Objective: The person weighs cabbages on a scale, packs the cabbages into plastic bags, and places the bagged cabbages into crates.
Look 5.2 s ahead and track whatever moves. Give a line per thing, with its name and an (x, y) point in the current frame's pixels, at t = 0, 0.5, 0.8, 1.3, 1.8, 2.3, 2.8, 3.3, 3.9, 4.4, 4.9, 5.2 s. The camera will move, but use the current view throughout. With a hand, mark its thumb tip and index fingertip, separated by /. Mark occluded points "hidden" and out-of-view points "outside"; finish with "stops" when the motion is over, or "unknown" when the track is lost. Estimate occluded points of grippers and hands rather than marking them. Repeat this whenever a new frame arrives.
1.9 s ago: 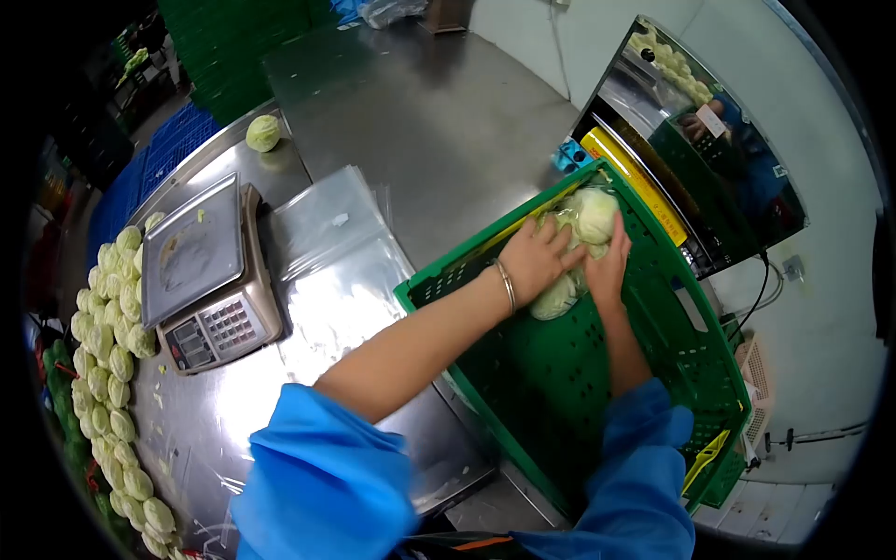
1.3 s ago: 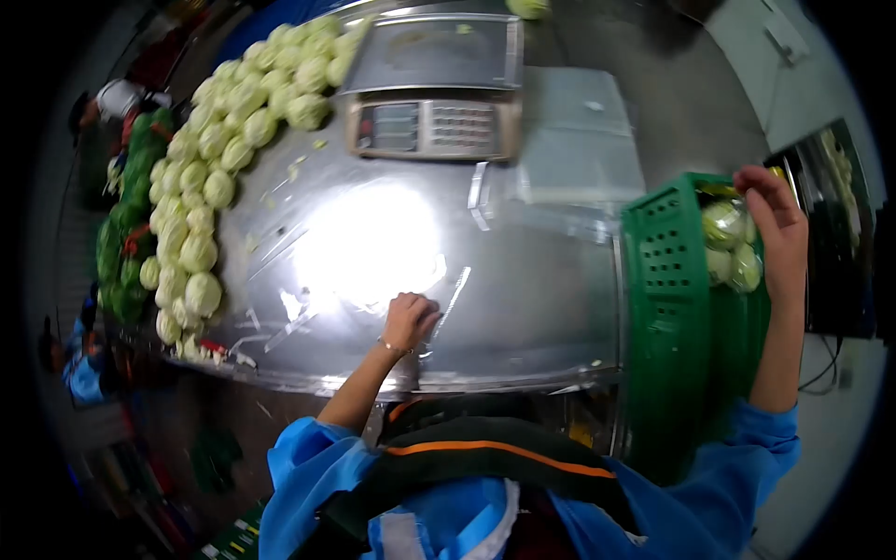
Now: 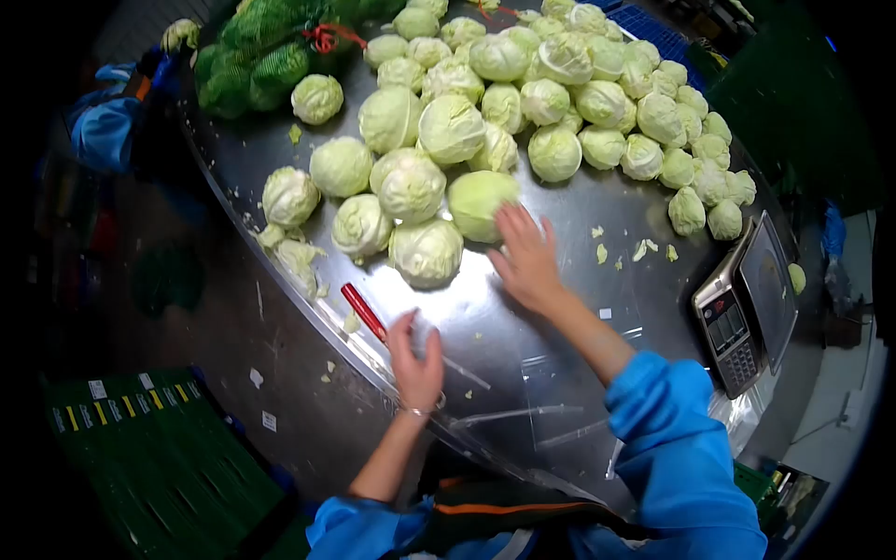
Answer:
pale green cabbage: (483, 204) (571, 266) (783, 287) (798, 306) (798, 306) (785, 282) (600, 485) (587, 394) (573, 369) (586, 366) stops
large pale green cabbage: (426, 251) (474, 266) (495, 255) (508, 313) stops
pale green cabbage: (363, 227) (363, 227) (363, 227) (363, 227) (363, 227) (363, 227) (363, 227) (363, 227) (363, 227) (363, 227) (351, 231) (622, 487)
clear plastic bag: (560, 392) (560, 392) (560, 392) (634, 403) (638, 398) (612, 412) (607, 441) (605, 433) (618, 463) (596, 430) (603, 453) (606, 423)
left hand: (439, 332)/(416, 312) (482, 307)/(476, 269) (515, 300)/(521, 259) (604, 386)/(599, 386) (611, 440)/(616, 435) (598, 446)/(608, 436) (592, 472)/(610, 456) (576, 465)/(612, 432) (584, 458)/(617, 409) (553, 411)/(546, 346) (354, 237)/(328, 219) (582, 488)/(605, 451)
right hand: (491, 251)/(502, 206) (584, 275)/(602, 241) (785, 284)/(799, 287) (678, 443)/(695, 425) (764, 443)/(778, 434) (790, 280)/(803, 276) (656, 501)/(636, 470) (614, 447)/(634, 422) (672, 441)/(667, 443) (653, 430)/(671, 401) (664, 439)/(667, 428) (658, 425)/(648, 421)

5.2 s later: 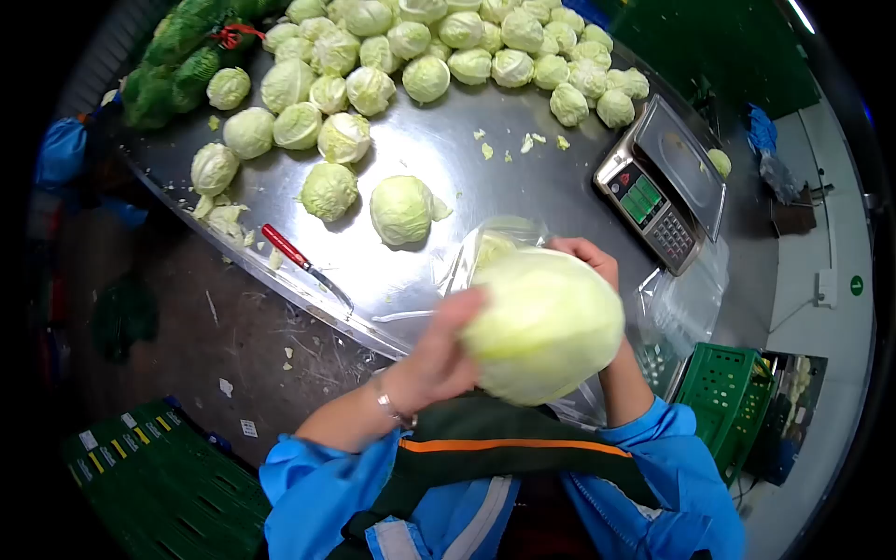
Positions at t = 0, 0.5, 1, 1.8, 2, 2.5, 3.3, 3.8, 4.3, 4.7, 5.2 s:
pale green cabbage: (496, 255) (496, 255) (496, 255) (496, 255) (496, 255) (496, 255) hidden hidden (517, 356) (533, 340) (713, 391)
pale green cabbage: (540, 325) (523, 275) (550, 264) (558, 235) (558, 235) (558, 235) (579, 293) (551, 351) (510, 398) (517, 370) (746, 415)
clear plastic bag: (490, 249) (535, 292) (602, 279) (556, 283) (561, 297) (552, 296) (611, 297) (583, 356) (524, 377) (535, 359) (739, 406)
left hand: (458, 288)/(490, 267) (512, 300)/(479, 269) (566, 234)/(549, 239) (514, 329)/(496, 319) (505, 338)/(492, 346) (511, 346)/(504, 352) (576, 248)/(584, 246) (550, 339)/(545, 341) (496, 382)/(500, 396) (519, 343)/(513, 329) (732, 426)/(762, 397)
right hand: (555, 251)/(547, 255) (613, 271)/(593, 270) (690, 259)/(674, 260) (619, 341)/(621, 334) (555, 372)/(558, 364) (608, 459)/(608, 451) (694, 301)/(687, 293) (671, 345)/(663, 342) (558, 404)/(558, 413) (561, 392)/(576, 350) (740, 433)/(754, 412)

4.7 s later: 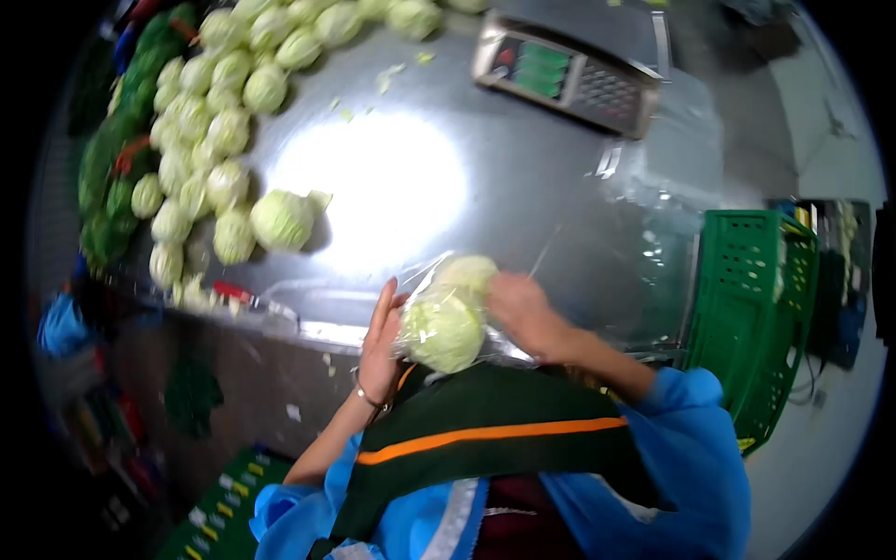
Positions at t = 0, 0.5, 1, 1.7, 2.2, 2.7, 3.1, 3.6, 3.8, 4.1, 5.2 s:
pale green cabbage: (468, 283) (753, 305) (775, 292) (787, 261) (787, 261) (781, 259) (770, 268) (754, 279) (754, 279) hidden hidden
large pale green cabbage: (281, 221) (281, 221) (281, 221) (281, 221) (281, 221) (281, 221) (281, 221) (281, 221) (281, 221) (281, 221) (386, 129)
pale green cabbage: (444, 328) (780, 315) (799, 265) (751, 272) (751, 272) (757, 275) (764, 279) (777, 250) (774, 250) (774, 250) hidden
clear plastic bag: (454, 311) (764, 306) (794, 277) (758, 263) (758, 263) (761, 267) (766, 273) (768, 263) (777, 267) (777, 267) hidden
clear plastic bag: hidden hidden hidden hidden hidden hidden hidden hidden (622, 280) (617, 248) (404, 271)
bag of two cabbages: hidden (830, 289) (800, 279) (775, 272) (777, 271) (773, 264) (763, 260) (783, 264) (783, 264) (783, 264) hidden
left hand: (393, 312)/(402, 292) (729, 374)/(776, 321) (814, 273)/(828, 274) (784, 253)/(786, 246) (794, 252)/(791, 249) (774, 273)/(782, 260) (774, 261)/(789, 276) (680, 252)/(687, 245) (589, 284)/(591, 270) (578, 236)/(578, 230) (403, 294)/(403, 276)
right hand: (497, 340)/(490, 289) (766, 358)/(788, 312) (786, 280)/(795, 269) (770, 257)/(793, 249) (791, 268)/(806, 280) (778, 279)/(787, 275) (781, 281)/(780, 277) (766, 278)/(783, 259) (794, 287)/(806, 268) (692, 330)/(703, 297) (371, 98)/(384, 92)

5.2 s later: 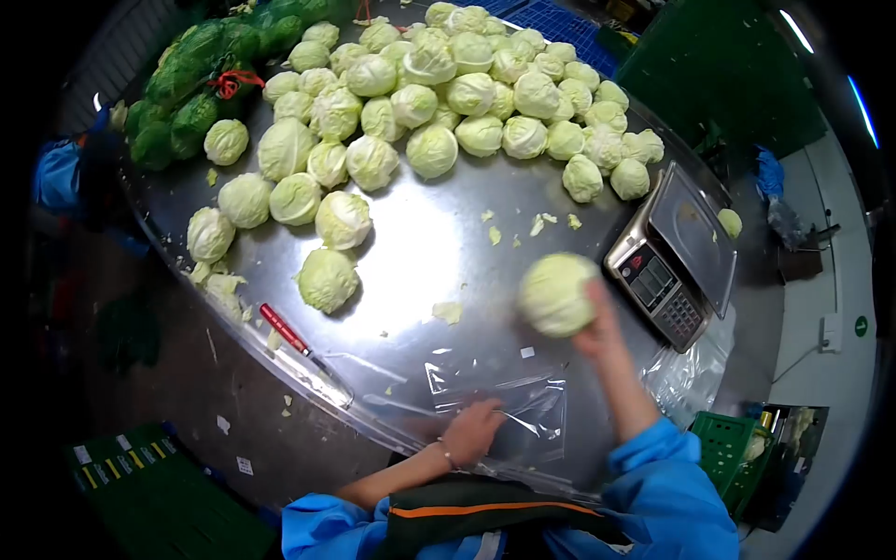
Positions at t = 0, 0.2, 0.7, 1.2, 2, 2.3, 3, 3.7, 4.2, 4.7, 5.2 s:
large pale green cabbage: (559, 294) (711, 231) (712, 249) (714, 246) (523, 388) (491, 361) (454, 372) (454, 372) (519, 399) (565, 415) (596, 425)
pale green cabbage: (295, 199) (295, 199) (295, 199) (295, 199) (295, 199) (295, 199) (295, 199) (286, 201) (560, 452) (557, 409) (566, 387)
clear plastic bag: (501, 409) (506, 390) (555, 322) (541, 314) (501, 381) (475, 361) (525, 371) (520, 414) (555, 426) (587, 436) (609, 415)
left hand: (491, 426)/(501, 413) (498, 405)/(511, 393) (496, 332)/(514, 311) (495, 383)/(517, 365) (498, 413)/(521, 368) (486, 416)/(510, 367) (397, 283)/(408, 221) (294, 225)/(277, 178) (509, 417)/(564, 411) (581, 406)/(552, 393) (574, 378)/(553, 381)
right hand: (585, 277)/(573, 262) (717, 223)/(728, 226) (750, 347)/(747, 347) (714, 242)/(739, 243) (540, 421)/(555, 390) (534, 356)/(540, 339) (627, 359)/(631, 357) (623, 391)/(630, 395) (601, 390)/(598, 387) (655, 415)/(649, 414) (699, 363)/(695, 369)

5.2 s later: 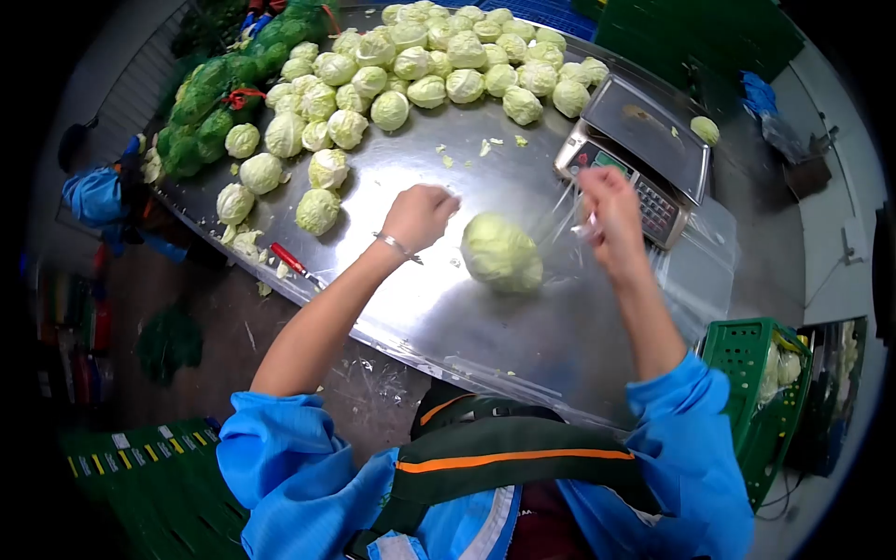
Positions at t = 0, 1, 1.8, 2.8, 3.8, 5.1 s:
large pale green cabbage: (518, 269) (515, 257) (515, 257) (478, 284) (473, 292) (485, 303)
pale green cabbage: (493, 246) (502, 207) (502, 207) (538, 299) (521, 310) (530, 340)
clear plastic bag: (515, 245) (516, 254) (509, 255) (521, 285) (505, 298) (513, 312)
left hand: (458, 201)/(450, 215) (463, 302)/(455, 312) (460, 276)/(471, 264) (441, 247)/(444, 255) (438, 262)/(438, 278) (492, 291)/(508, 269)
right hand: (586, 171)/(587, 180) (519, 326)/(521, 315) (565, 330)/(563, 311) (654, 282)/(642, 277) (594, 269)/(584, 280) (564, 295)/(549, 300)

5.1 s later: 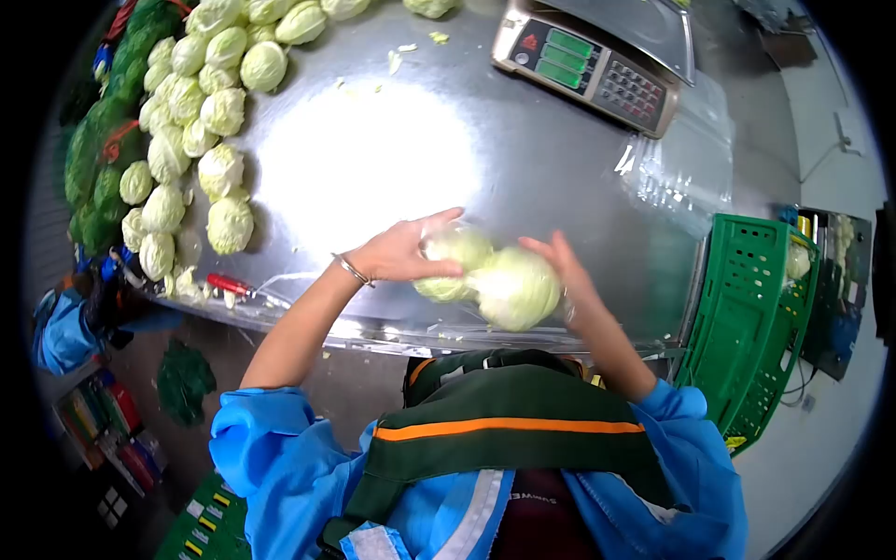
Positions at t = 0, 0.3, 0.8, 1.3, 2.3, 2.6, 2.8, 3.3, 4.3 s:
large pale green cabbage: (451, 262) (565, 304) (803, 344) (767, 313) hidden hidden hidden hidden hidden
pale green cabbage: (517, 288) (608, 244) (833, 371) (789, 300) hidden hidden hidden hidden hidden
pale green cabbage: outside outside outside outside outside outside outside (548, 182) (344, 131)
pale green cabbage: outside outside outside outside outside outside outside outside (357, 1)
clear plastic bag: (487, 276) (595, 272) (819, 354) (778, 306) hidden hidden hidden hidden hidden
clear plastic bag: hidden hidden hidden (696, 186) (424, 212) (429, 221) (424, 205) (438, 201) (347, 144)
left hand: (453, 268)/(466, 226) (562, 261)/(537, 276) (707, 258)/(716, 242) (689, 187)/(684, 183) (453, 273)/(445, 257) (426, 253)/(424, 247) (435, 248)/(434, 235) (468, 279)/(470, 257) (357, 218)/(344, 170)
right hand: (548, 239)/(528, 240) (631, 275)/(624, 252) (821, 390)/(822, 370) (784, 308)/(796, 312) outside outside outside (562, 143)/(521, 123) (355, 33)/(330, 6)

